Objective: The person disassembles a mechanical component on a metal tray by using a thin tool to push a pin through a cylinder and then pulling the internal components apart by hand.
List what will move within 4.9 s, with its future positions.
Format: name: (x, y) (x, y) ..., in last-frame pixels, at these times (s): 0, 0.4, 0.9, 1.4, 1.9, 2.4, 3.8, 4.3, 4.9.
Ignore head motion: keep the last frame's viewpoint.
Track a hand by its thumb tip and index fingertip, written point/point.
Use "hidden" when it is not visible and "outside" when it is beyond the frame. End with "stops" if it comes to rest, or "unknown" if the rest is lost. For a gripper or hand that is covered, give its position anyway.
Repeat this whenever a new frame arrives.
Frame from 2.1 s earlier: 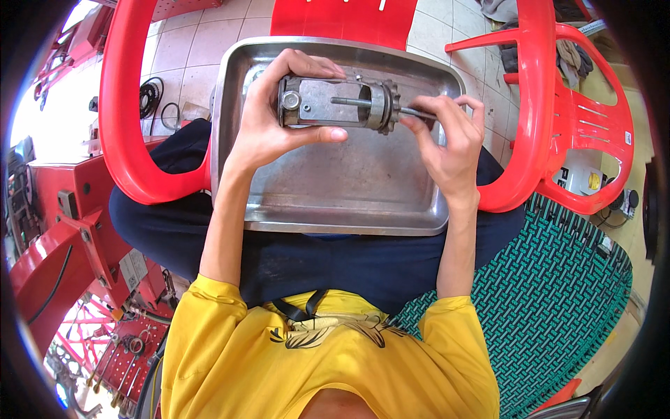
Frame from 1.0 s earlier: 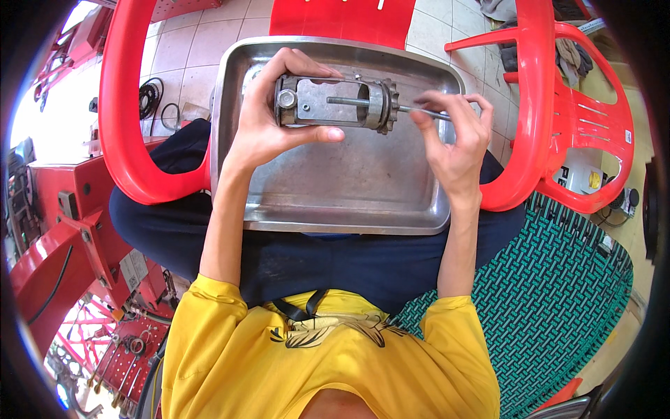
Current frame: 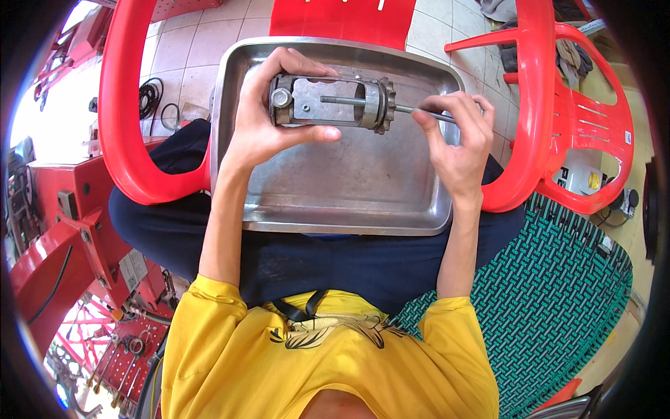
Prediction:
right hand: (416, 107)/(430, 111) (417, 108)/(430, 111) (410, 110)/(423, 111) (409, 111)/(421, 107) (411, 111)/(426, 110) (406, 112)/(422, 109) (411, 111)/(423, 110) (408, 114)/(422, 109) (402, 119)/(419, 115)

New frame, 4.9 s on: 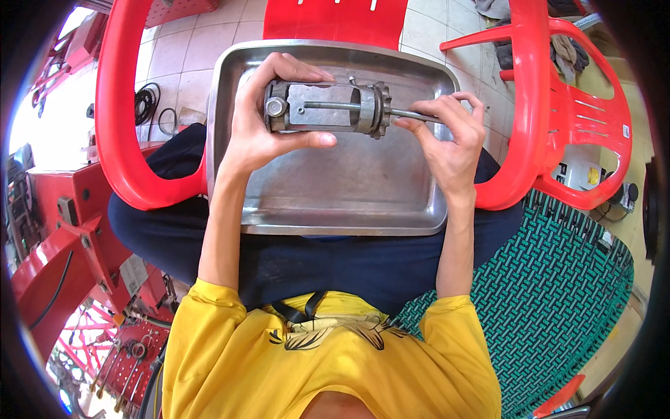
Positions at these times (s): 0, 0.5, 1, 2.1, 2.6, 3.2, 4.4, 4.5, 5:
long threaded bolt: (389, 111) (388, 110) (391, 114) (387, 111) (384, 111) (380, 109) (378, 111) stops

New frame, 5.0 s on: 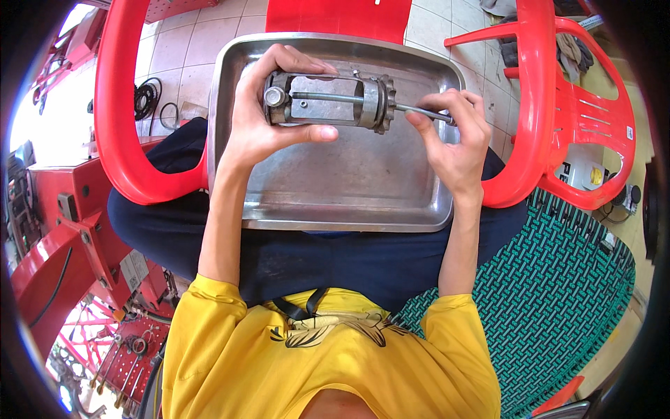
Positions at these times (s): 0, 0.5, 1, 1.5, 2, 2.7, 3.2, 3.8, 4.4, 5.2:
long threaded bolt: (379, 103) (378, 103) (378, 104) (377, 103) (377, 105) (376, 102) (374, 104) (348, 136) (350, 145) (358, 140)
left hand: (339, 140)/(315, 78) (340, 140)/(313, 80) (339, 141)/(315, 81) (340, 140)/(311, 81) (341, 141)/(315, 82) (341, 122)/(318, 77) (335, 81)/(311, 68) (328, 78)/(303, 72) (330, 87)/(306, 78) (322, 112)/(301, 85)
right hand: (404, 111)/(424, 112) (404, 110)/(423, 108) (400, 115)/(421, 112) (407, 110)/(423, 108) (406, 112)/(420, 116) (402, 108)/(411, 114) (386, 116)/(397, 112) (352, 164)/(369, 153) (355, 175)/(369, 157) (366, 162)/(375, 158)

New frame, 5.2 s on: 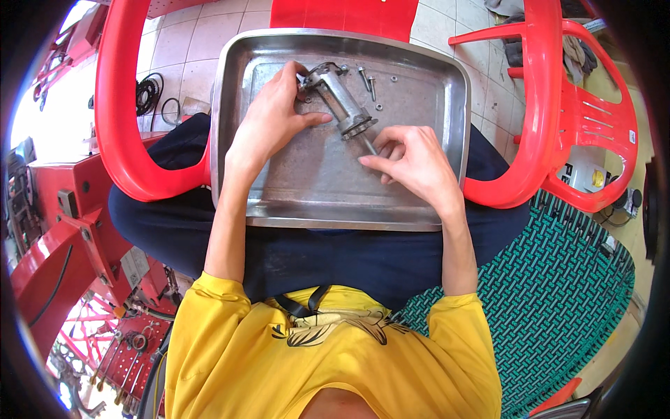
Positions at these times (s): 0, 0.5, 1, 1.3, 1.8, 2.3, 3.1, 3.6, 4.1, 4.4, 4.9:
metal cylinder housing with sprocket: (339, 98) (352, 116) stops
short silver bolt: (373, 89) (373, 89) (373, 89) (373, 89) (375, 99) (394, 80) (370, 101) stops
small hex nut: hidden hidden hidden hidden (325, 65) (343, 82) (356, 98) stops
left hand: (326, 109)/(304, 81) (310, 100)/(297, 82) (291, 87)/(278, 79) (314, 75)/(308, 61) (325, 73)/(324, 62) (343, 87)/(343, 76) (352, 105)/(350, 97) stops
right hand: (369, 160)/(379, 155) (383, 143)/(389, 143) (381, 96)/(386, 78) (382, 93)/(381, 79) (373, 106)/(375, 94) (397, 87)/(405, 80) (375, 106)/(387, 100) (389, 91)/(383, 107) (374, 107)/(380, 105) stops

